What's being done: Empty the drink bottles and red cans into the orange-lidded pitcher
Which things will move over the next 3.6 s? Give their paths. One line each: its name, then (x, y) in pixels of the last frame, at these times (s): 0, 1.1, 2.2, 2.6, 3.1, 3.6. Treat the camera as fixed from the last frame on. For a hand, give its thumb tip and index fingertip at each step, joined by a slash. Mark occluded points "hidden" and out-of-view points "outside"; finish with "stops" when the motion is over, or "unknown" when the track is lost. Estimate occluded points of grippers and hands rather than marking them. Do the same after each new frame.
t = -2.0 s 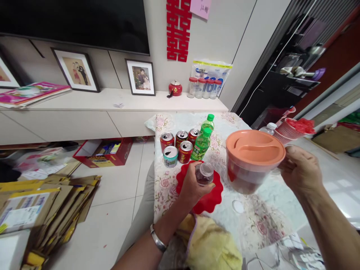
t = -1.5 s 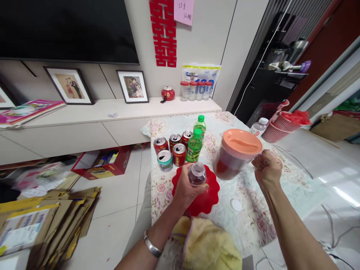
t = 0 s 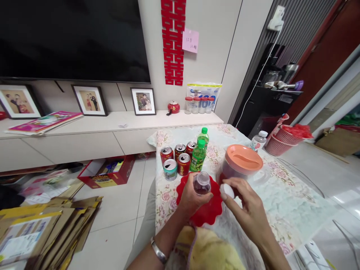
white bottle cap: (227, 191) (201, 179) (203, 177) stops
right hand: (222, 193)/(221, 185) (201, 187)/(193, 167) (202, 186)/(196, 162) (202, 183)/(197, 165) (196, 179)/(197, 171) (197, 181)/(198, 173)

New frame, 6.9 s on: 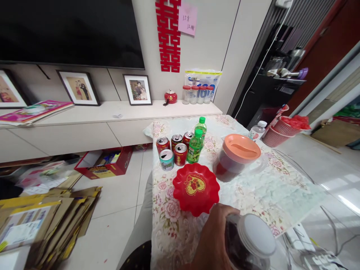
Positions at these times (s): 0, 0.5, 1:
clear plastic bottle of dark drink: (246, 245) (223, 220) (202, 207)
white bottle cap: (257, 235) (226, 202) (197, 185)
left hand: (246, 246)/(238, 219) (232, 245)/(221, 193) (221, 221)/(197, 189)

